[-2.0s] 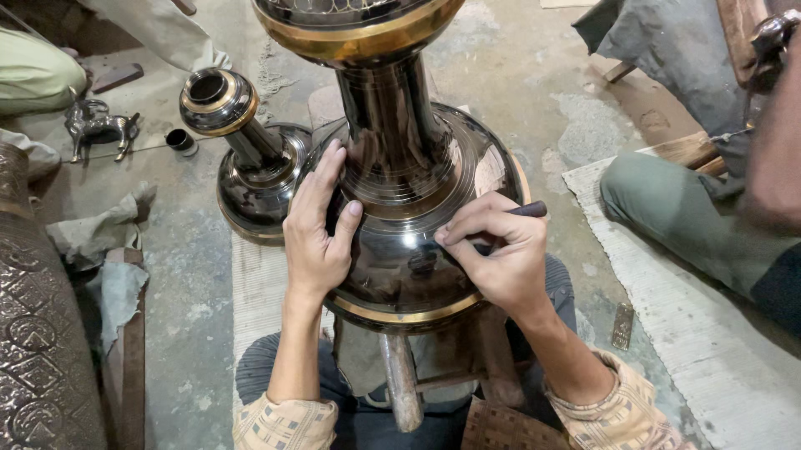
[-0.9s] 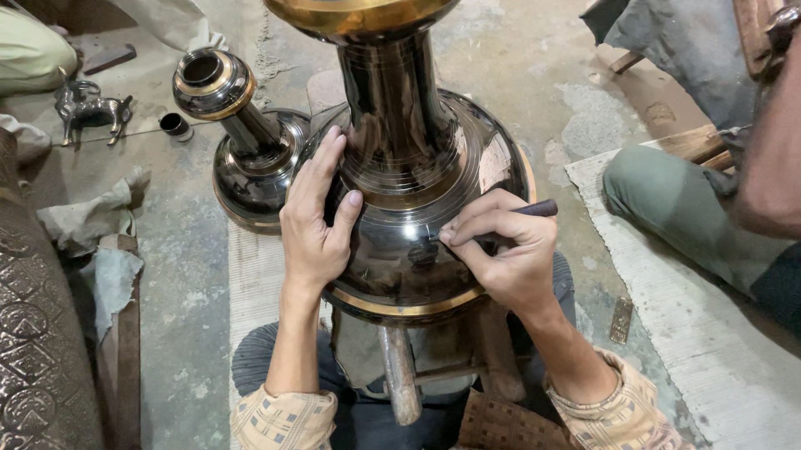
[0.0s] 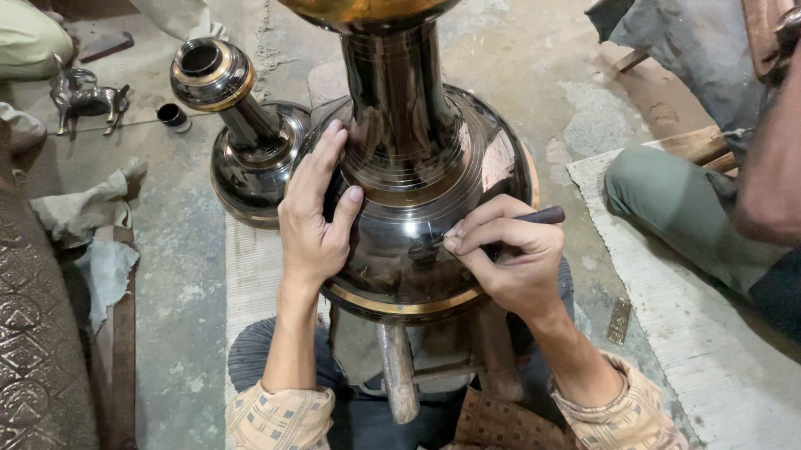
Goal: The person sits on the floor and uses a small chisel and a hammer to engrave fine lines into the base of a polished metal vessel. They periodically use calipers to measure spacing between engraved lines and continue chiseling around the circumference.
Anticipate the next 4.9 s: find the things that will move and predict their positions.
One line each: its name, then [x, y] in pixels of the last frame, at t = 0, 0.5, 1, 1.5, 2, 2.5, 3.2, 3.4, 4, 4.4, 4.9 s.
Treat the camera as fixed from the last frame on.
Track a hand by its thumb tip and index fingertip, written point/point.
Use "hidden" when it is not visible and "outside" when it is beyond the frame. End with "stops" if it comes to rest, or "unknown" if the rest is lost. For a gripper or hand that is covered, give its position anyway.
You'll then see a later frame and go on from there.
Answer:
small dark-handled engraving chisel: [507, 225] [509, 232] [509, 244] [506, 252] [507, 262] [508, 270] [510, 281] [511, 281] [512, 294] [638, 294] [607, 369]
right hand: [451, 238]/[459, 248] [453, 241]/[463, 250] [456, 249]/[465, 262] [458, 257]/[467, 269] [457, 266]/[468, 279] [457, 273]/[470, 285] [458, 283]/[469, 296] [459, 284]/[470, 297] [457, 290]/[470, 303] [585, 269]/[593, 259] [579, 359]/[582, 357]

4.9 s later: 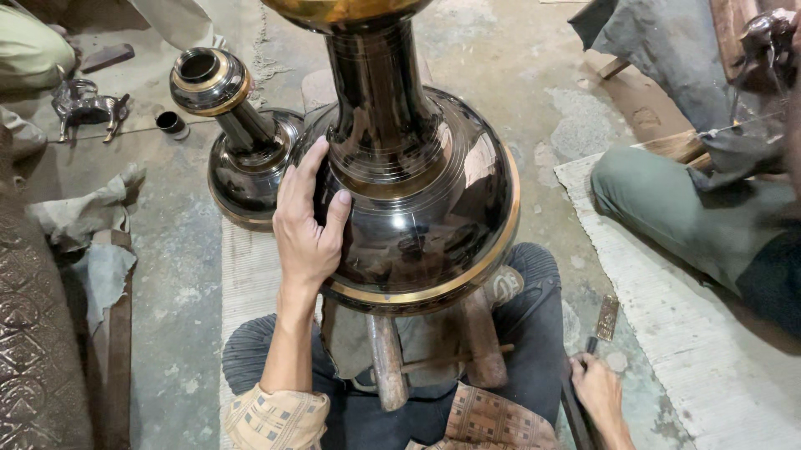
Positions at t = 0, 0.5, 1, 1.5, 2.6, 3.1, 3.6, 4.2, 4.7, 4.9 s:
large black and gold metal vase: [388, 148] [386, 148] [373, 168] [373, 168] [373, 168] [373, 168] [373, 168] [355, 143] [351, 120] [345, 117]
small dark-handled engraving chisel: [588, 352] [567, 334] stops
dark metal divider calipers: hidden [523, 295] [523, 295] [523, 295] [523, 295] [523, 295] [522, 318] [575, 312] [441, 165] [374, 133]
left hand: [345, 190]/[321, 142] [340, 188]/[313, 145] [283, 293]/[267, 258] [290, 375]/[266, 360] [338, 379]/[348, 380] [307, 393]/[322, 392] [166, 397]/[180, 377] [413, 268]/[398, 246] [431, 256]/[429, 209] [432, 256]/[425, 206]
right hand: [571, 355]/[574, 353] [569, 343]/[600, 322] [559, 349]/[567, 316] [545, 420]/[541, 387] [555, 418]/[597, 390] [524, 317]/[522, 296] [530, 332]/[522, 311] [605, 297]/[597, 295] [494, 227]/[490, 159] [471, 214]/[442, 152]

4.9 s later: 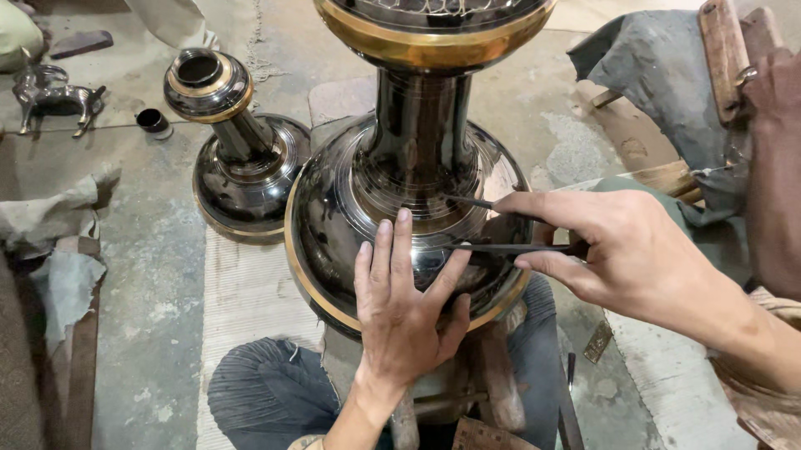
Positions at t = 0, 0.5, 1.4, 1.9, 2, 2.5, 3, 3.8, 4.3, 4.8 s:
large black and gold metal vase: [417, 165] [411, 161] [415, 160] [403, 158] [404, 157] [406, 155] [411, 157] [420, 163] [430, 146] [429, 143]
dark metal divider calipers: [532, 233] [498, 205] [480, 206] hidden hidden hidden hidden hidden hidden hidden
left hand: [463, 295]/[462, 245] [460, 292]/[459, 244] [467, 289]/[451, 247] [469, 287]/[447, 240] [469, 287]/[446, 240] [466, 287]/[445, 239] [466, 286]/[443, 236] [378, 269]/[365, 230] stops
right hand: [520, 264]/[497, 200] [521, 265]/[484, 203] [505, 221]/[429, 212] [440, 216]/[447, 207] [432, 214]/[440, 204] [419, 216]/[416, 198] [431, 221]/[423, 198] [501, 269]/[510, 229] [473, 208]/[487, 202] [476, 211]/[488, 201]

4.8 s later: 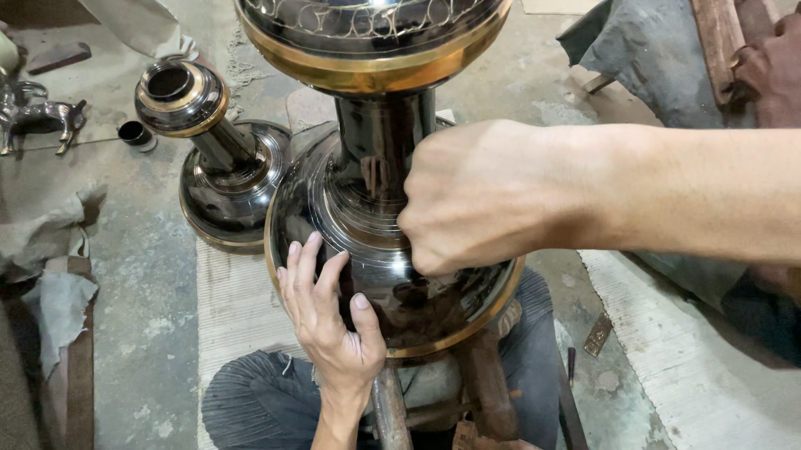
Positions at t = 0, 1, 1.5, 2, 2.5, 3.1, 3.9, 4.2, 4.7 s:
dark metal divider calipers: hidden [537, 255] [517, 273] [500, 235] [501, 240] [497, 242] [493, 241] hidden hidden
left hand: [360, 289]/[342, 250] [438, 159]/[399, 84] [450, 125]/[361, 67] [456, 308]/[450, 282] [464, 304]/[448, 257] [463, 304]/[447, 257] [457, 305]/[443, 267] [393, 329]/[370, 319] [382, 330]/[340, 320]
right hand: [454, 232]/[467, 220] [534, 307]/[472, 258] [528, 303]/[508, 263] [502, 248]/[439, 193] [506, 268]/[453, 213] [503, 265]/[441, 217] [510, 263]/[432, 218] [492, 237]/[401, 232] [428, 247]/[438, 242]

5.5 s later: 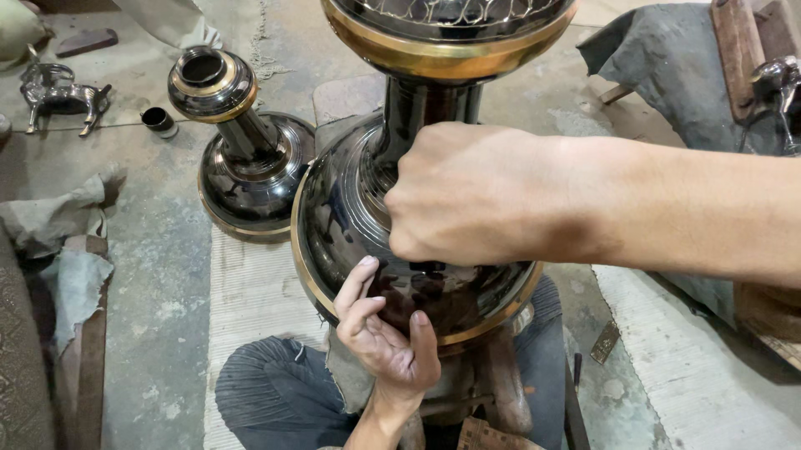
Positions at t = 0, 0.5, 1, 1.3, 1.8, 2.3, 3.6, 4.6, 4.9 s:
dark metal divider calipers: hidden hidden [448, 239] [420, 244] [429, 239] [423, 241] hidden [370, 212] [373, 220]
left hand: [413, 308]/[378, 299] [417, 306]/[379, 294] [441, 302]/[434, 271] [443, 302]/[424, 252] [444, 302]/[426, 251] [443, 300]/[426, 250] [446, 298]/[421, 248] [446, 298]/[421, 247] [433, 300]/[413, 257]
right hand: [435, 235]/[456, 224] [453, 231]/[462, 224] [488, 216]/[411, 204] [465, 244]/[384, 217] [462, 243]/[392, 211] [456, 242]/[386, 215] [405, 204]/[419, 199] [403, 194]/[403, 178] [389, 202]/[401, 192]

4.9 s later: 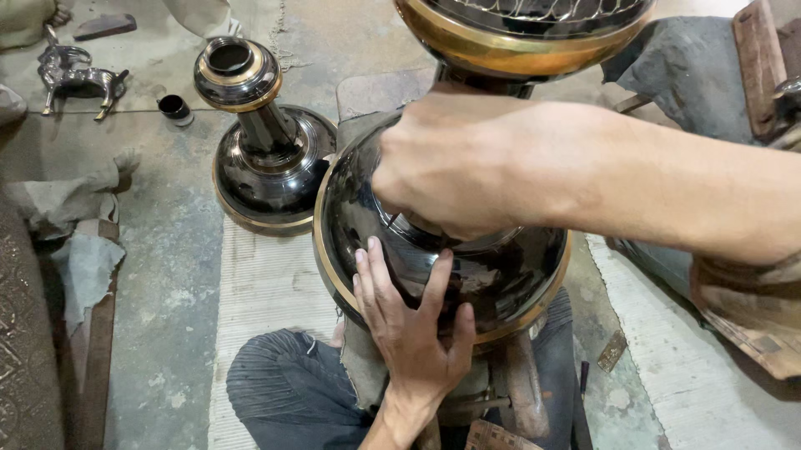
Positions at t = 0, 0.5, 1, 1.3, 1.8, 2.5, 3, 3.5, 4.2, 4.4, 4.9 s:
large black and gold metal vase: [461, 160] [466, 174] [466, 175] [476, 175] [461, 174] [457, 174] [456, 172] [460, 170] stops
dark metal divider calipers: [408, 217] [483, 239] [566, 263] [562, 253] [542, 251] [536, 248] hidden hidden hidden hidden [432, 234]
left hand: [457, 302]/[441, 257] [507, 154]/[504, 53] [565, 92]/[503, 30] [460, 197]/[419, 171] [502, 312]/[491, 265] [500, 312]/[490, 263] [499, 314]/[479, 265] [498, 312]/[478, 261] [499, 311]/[477, 260] [499, 312]/[478, 261] [491, 307]/[439, 247]
right hand: [426, 200]/[438, 191] [534, 283]/[465, 235] [581, 288]/[528, 233] [567, 282]/[527, 221] [546, 274]/[508, 221] [538, 273]/[501, 221] [513, 253]/[459, 228] [435, 216]/[434, 210] [432, 210]/[436, 206] [463, 219]/[467, 219] [456, 235]/[397, 208]

